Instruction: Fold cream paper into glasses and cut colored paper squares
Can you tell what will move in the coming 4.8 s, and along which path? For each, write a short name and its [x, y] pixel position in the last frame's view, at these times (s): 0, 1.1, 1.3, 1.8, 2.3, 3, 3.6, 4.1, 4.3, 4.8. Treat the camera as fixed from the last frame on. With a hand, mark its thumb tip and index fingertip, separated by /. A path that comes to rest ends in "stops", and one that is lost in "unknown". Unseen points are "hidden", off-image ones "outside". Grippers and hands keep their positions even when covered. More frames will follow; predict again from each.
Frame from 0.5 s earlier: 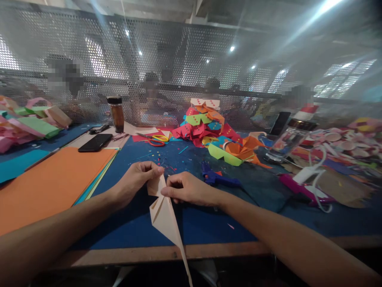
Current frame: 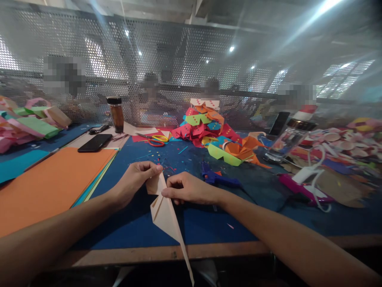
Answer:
cream folded paper glasses: [164, 207] [163, 201] [162, 201] [163, 200] [163, 203] [163, 194] [165, 185] stops
left hand: [163, 165]/[157, 178] [162, 162]/[156, 176] [161, 161]/[158, 175] [160, 160]/[156, 174] [164, 164]/[156, 175] [160, 160]/[159, 172] [166, 172]/[168, 175] [167, 173]/[169, 175] [164, 167]/[167, 175] [167, 173]/[169, 177]
right hand: [161, 196]/[173, 199] [162, 193]/[174, 195] [163, 192]/[173, 194] [162, 190]/[174, 193] [161, 195]/[174, 197] [163, 187]/[173, 191] [165, 177]/[174, 183] stops

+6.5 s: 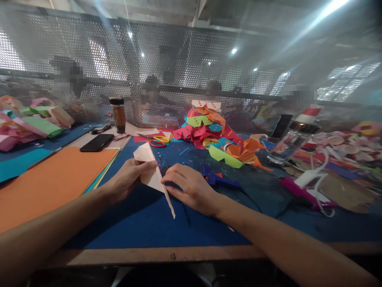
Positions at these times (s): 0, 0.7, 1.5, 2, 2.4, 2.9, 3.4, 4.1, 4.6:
cream folded paper glasses: [152, 173] [151, 172] [152, 166] [153, 167] [149, 164] [149, 166] [150, 165] stops

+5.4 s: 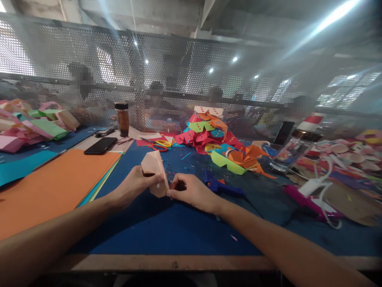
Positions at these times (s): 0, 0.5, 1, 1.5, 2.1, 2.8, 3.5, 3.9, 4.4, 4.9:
right hand: [167, 194]/[171, 192] [168, 194]/[172, 192] [165, 191]/[170, 192] [166, 188]/[171, 187] [166, 188]/[171, 184] [167, 187]/[170, 193] [163, 189]/[167, 195] [164, 192]/[168, 197] [165, 193]/[167, 199] [162, 195]/[163, 202]

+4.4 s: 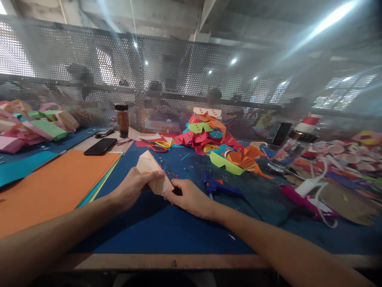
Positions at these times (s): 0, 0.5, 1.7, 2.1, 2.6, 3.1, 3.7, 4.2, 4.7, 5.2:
left hand: [164, 172]/[164, 176] [165, 174]/[165, 182] [163, 170]/[162, 176] [163, 170]/[162, 176] [163, 170]/[162, 175] [164, 171]/[163, 176] [164, 172]/[163, 177] [154, 160]/[155, 163] [153, 163]/[150, 149] [153, 157]/[153, 161]
right hand: [165, 193]/[166, 199] [162, 195]/[162, 202] [165, 185]/[161, 201] [163, 192]/[163, 201] [165, 185]/[163, 202] [163, 189]/[165, 200] [165, 185]/[167, 201] [167, 184]/[168, 194] [171, 181]/[170, 177] [181, 174]/[181, 172]

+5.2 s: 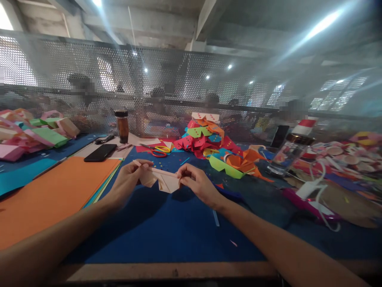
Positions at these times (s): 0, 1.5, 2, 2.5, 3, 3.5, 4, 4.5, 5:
cream folded paper glasses: [160, 179] [180, 161] [176, 190] [175, 183] [170, 179] [150, 163] [151, 173] [158, 203] [152, 198]
left hand: [153, 163]/[153, 166] [153, 162]/[157, 157] [164, 180]/[167, 162] [159, 173]/[159, 176] [160, 174]/[159, 177] [141, 160]/[139, 162] [140, 167]/[140, 168] [145, 186]/[147, 190] unknown
right hand: [181, 179]/[180, 177] [189, 160]/[186, 162] [172, 181]/[167, 179] [180, 170]/[177, 171] [185, 168]/[180, 165] [223, 194]/[216, 183] [223, 195]/[215, 185] [222, 191]/[216, 179] [216, 174]/[209, 170]

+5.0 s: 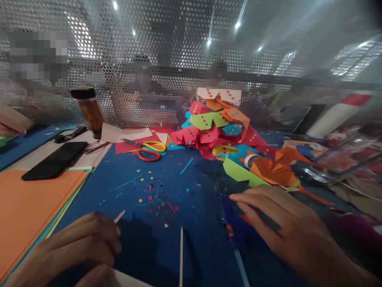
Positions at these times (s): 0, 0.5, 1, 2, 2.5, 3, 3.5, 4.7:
cream folded paper glasses: outside [112, 267] stops
right hand: [244, 208]/[232, 198] [248, 194]/[240, 188] [255, 199]/[243, 191] [255, 210]/[239, 200] [253, 205]/[241, 202] stops

